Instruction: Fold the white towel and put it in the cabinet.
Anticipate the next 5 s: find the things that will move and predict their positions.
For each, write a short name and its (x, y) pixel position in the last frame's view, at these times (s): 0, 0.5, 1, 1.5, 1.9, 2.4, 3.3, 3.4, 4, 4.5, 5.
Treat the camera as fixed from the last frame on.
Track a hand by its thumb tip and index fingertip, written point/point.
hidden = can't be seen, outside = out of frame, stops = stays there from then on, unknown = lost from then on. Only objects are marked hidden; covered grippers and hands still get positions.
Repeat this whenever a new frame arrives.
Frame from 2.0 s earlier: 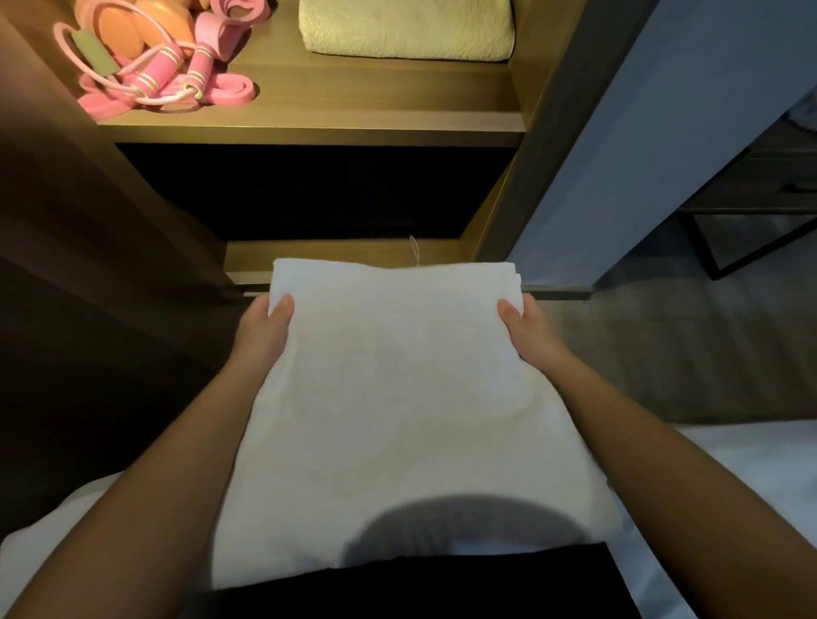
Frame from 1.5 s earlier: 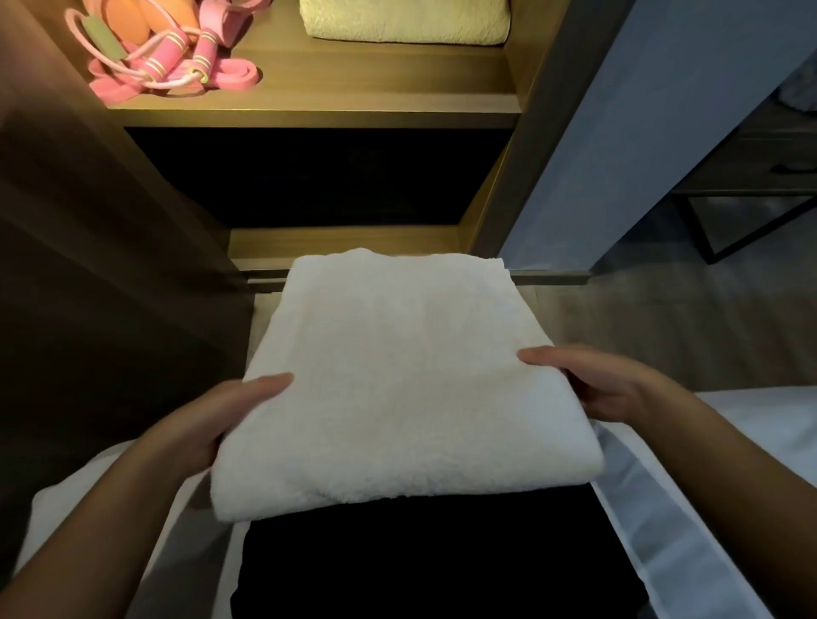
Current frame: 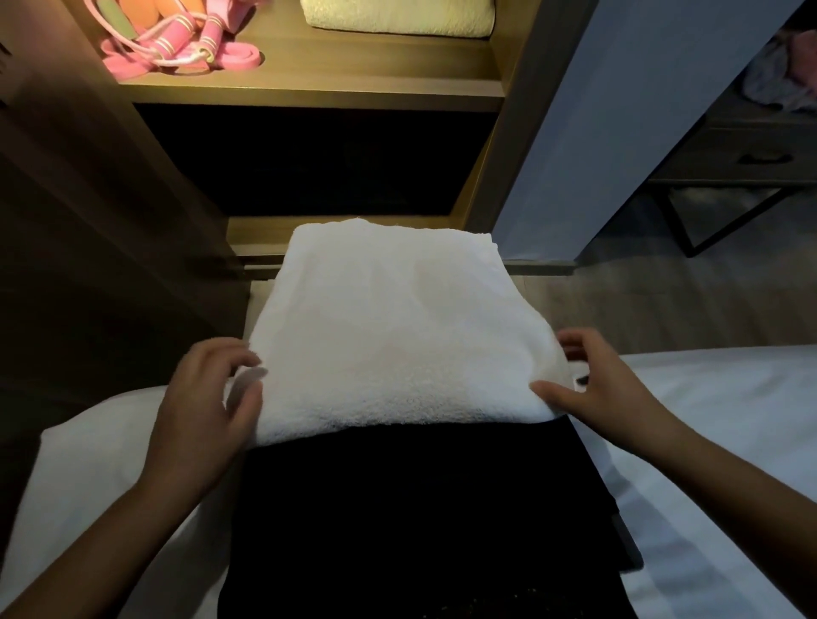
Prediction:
white towel: (402, 332) (392, 328) (405, 147) outside (397, 66) (406, 241) (403, 309) (403, 271) outside (396, 316) (393, 258)
left hand: (259, 377)/(257, 361) (278, 434)/(286, 380) (237, 64)/(227, 31) outside outside (246, 277)/(276, 256) (314, 229)/(296, 251) (315, 178)/(300, 194) outside (296, 252)/(285, 273) (280, 206)/(285, 221)
right hand: (527, 384)/(546, 342) (509, 406)/(497, 362) (569, 70)/(577, 42) outside outside (552, 280)/(543, 263) (467, 230)/(479, 246) (470, 183)/(478, 197) outside (483, 248)/(486, 267) (499, 202)/(492, 220)

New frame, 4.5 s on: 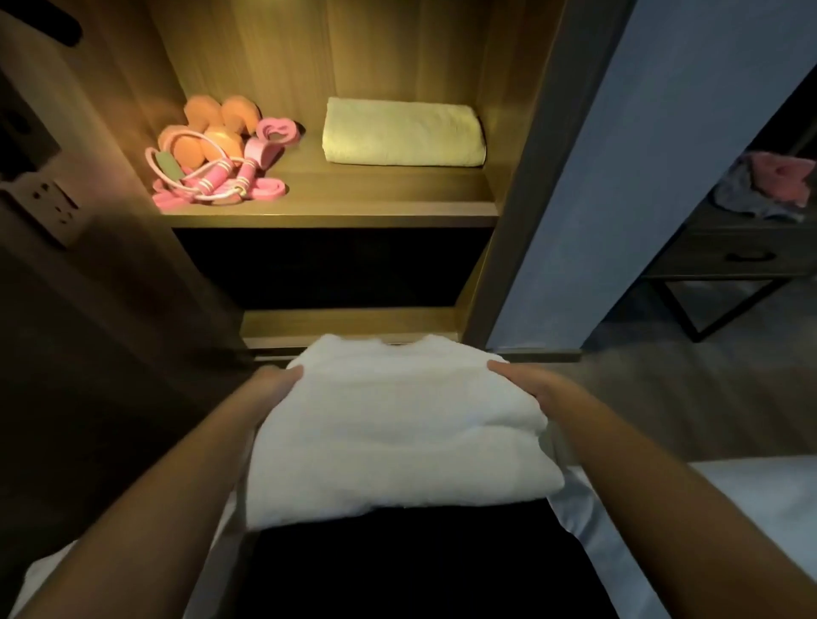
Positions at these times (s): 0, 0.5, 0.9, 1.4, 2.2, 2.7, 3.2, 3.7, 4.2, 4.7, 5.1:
white towel: (402, 428) (399, 373) (397, 420) (401, 454) (408, 459) (406, 472) (406, 467) (404, 471) (405, 459) (402, 475) (403, 477)
left hand: (307, 365)/(295, 383) (295, 327)/(299, 337) (302, 442)/(283, 448) (304, 453)/(294, 471) (306, 353)/(295, 359) (319, 349)/(308, 370) (330, 337)/(315, 340) (332, 340)/(316, 360) (322, 352)/(316, 340) (315, 373)/(313, 388) (323, 357)/(317, 383)
right hand: (487, 360)/(491, 375) (499, 319)/(493, 334) (497, 441)/(510, 441) (498, 436)/(510, 457) (484, 349)/(502, 349) (474, 352)/(490, 362) (468, 342)/(474, 340) (467, 354)/(475, 367) (480, 340)/(487, 335) (474, 361)/(477, 375) (468, 362)/(477, 384)

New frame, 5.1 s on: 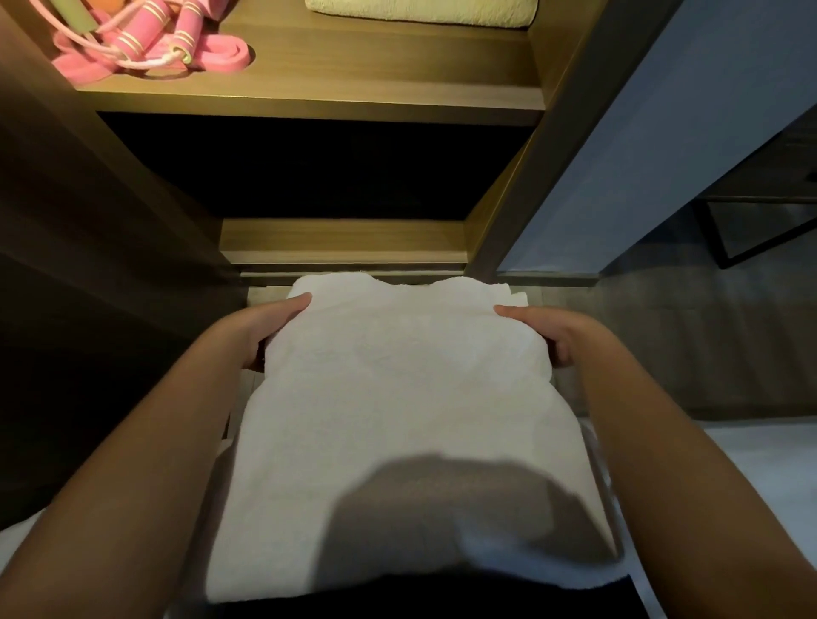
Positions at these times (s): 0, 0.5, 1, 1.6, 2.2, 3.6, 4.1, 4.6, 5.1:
white towel: (408, 434) (410, 428) (418, 428) (425, 93) (433, 189) (418, 174) (415, 398) (411, 390) (408, 390)
left hand: (313, 298)/(308, 326) (315, 300)/(305, 312) (319, 312)/(301, 331) (222, 34)/outside (223, 48)/outside (218, 82)/(199, 59) (275, 236)/(278, 246) (288, 283)/(268, 301) (296, 319)/(287, 341)
right hand: (489, 309)/(496, 330) (499, 318)/(500, 324) (490, 320)/(494, 335) (608, 87)/(626, 59) (637, 102)/(662, 59) (615, 111)/(624, 88) (550, 248)/(542, 265) (503, 284)/(519, 292) (511, 308)/(503, 335)

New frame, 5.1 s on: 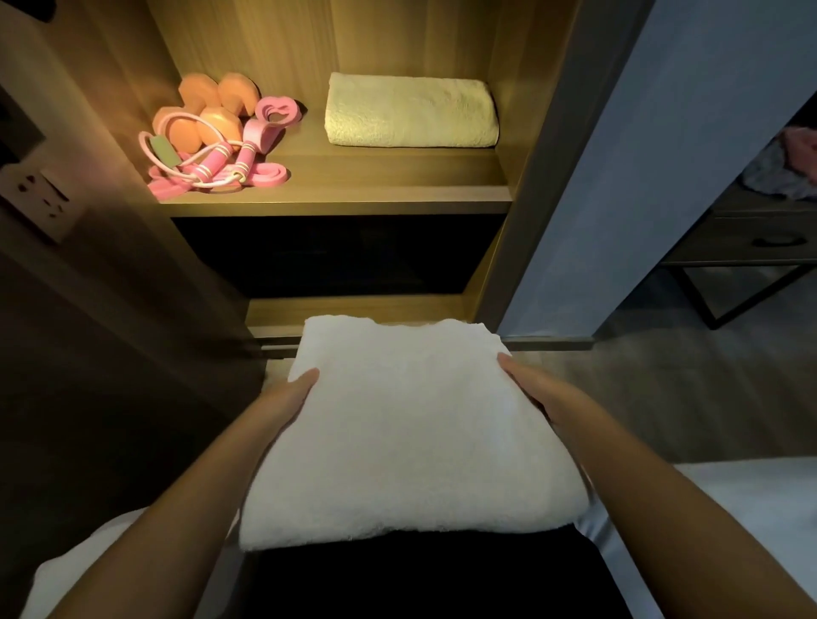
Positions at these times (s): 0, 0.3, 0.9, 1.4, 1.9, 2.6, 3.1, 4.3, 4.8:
white towel: (411, 430) (409, 423) (407, 411) (408, 393) (410, 391) (407, 400) (408, 427) (412, 440) (408, 449)
left hand: (314, 368)/(305, 391) (336, 367)/(330, 388) (301, 409)/(300, 434) (323, 355)/(320, 370) (307, 368)/(298, 380) (303, 398)/(297, 413) (305, 368)/(310, 399) (354, 409)/(343, 370) (375, 567)/(383, 470)
right hand: (496, 352)/(493, 378) (479, 354)/(483, 363) (518, 389)/(519, 416) (486, 356)/(496, 367) (513, 362)/(522, 379) (511, 382)/(513, 405) (511, 363)/(497, 390) (469, 405)/(471, 368) (473, 569)/(451, 468)

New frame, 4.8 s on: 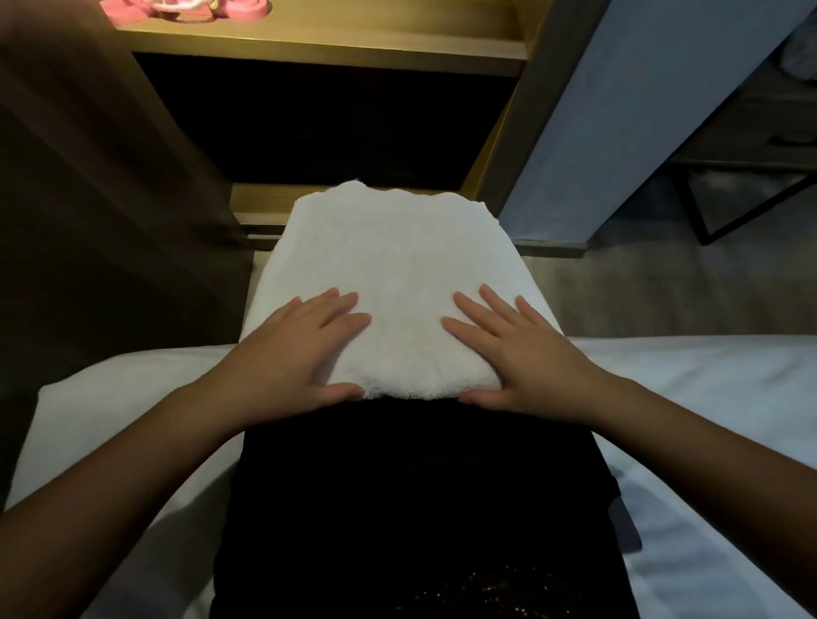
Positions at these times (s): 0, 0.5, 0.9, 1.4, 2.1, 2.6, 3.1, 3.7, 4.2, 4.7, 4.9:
white towel: (400, 296) (403, 282) (398, 291) (397, 269) (399, 267) (405, 245) (398, 242) (398, 242) (403, 237) (391, 242) (389, 239)
left hand: (366, 384)/(375, 310) (316, 343)/(334, 321) (297, 252)/(296, 241) (283, 204)/(267, 218) (281, 229)/(284, 257) (298, 215)/(292, 176) (406, 217)/(401, 196) (396, 220)/(395, 207) (382, 271)/(386, 230) (424, 301)/(434, 215) (435, 269)/(445, 241)
right hand: (457, 393)/(442, 312) (506, 341)/(489, 320) (514, 243)/(508, 237) (506, 229)/(509, 242) (509, 233)/(504, 258) (510, 228)/(511, 189) (445, 154)/(467, 110) (442, 240)/(443, 216) (447, 272)/(440, 229) (478, 305)/(478, 232) (476, 282)/(480, 236)

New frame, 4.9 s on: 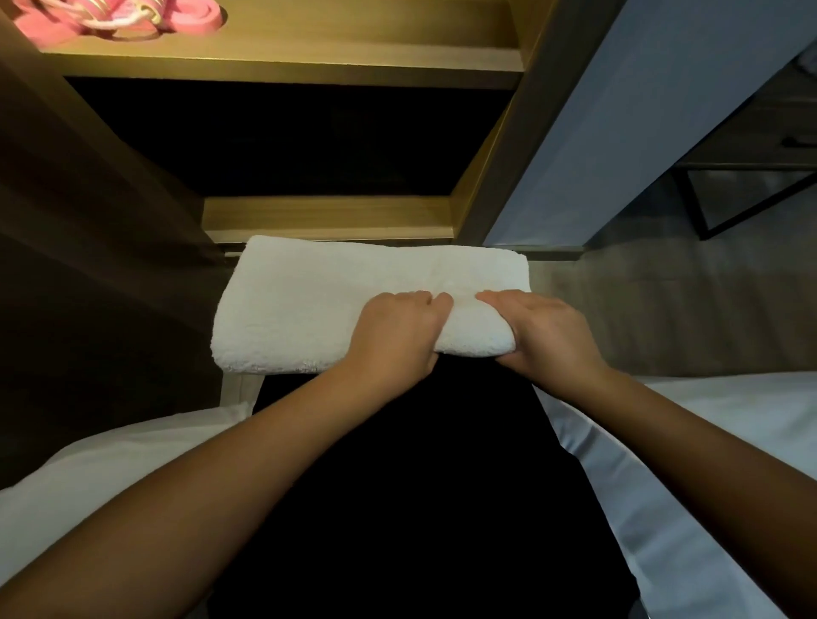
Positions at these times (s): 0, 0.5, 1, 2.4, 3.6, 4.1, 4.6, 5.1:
white towel: (377, 304) (380, 306) (385, 305) (394, 305) (382, 307) (384, 310) (380, 309) (379, 307)
left hand: (429, 337)/(440, 302) (403, 351)/(428, 294) (349, 384)/(358, 310) (281, 374)/(291, 299) (366, 375)/(374, 302) (488, 322)/(478, 270) (485, 332)/(465, 271) (420, 295)/(405, 265)
right hand: (475, 349)/(478, 295) (471, 361)/(467, 281) (446, 358)/(423, 293) (395, 349)/(366, 290) (483, 364)/(474, 294) (498, 272)/(492, 302) (498, 248)/(499, 255) (503, 253)/(522, 218)

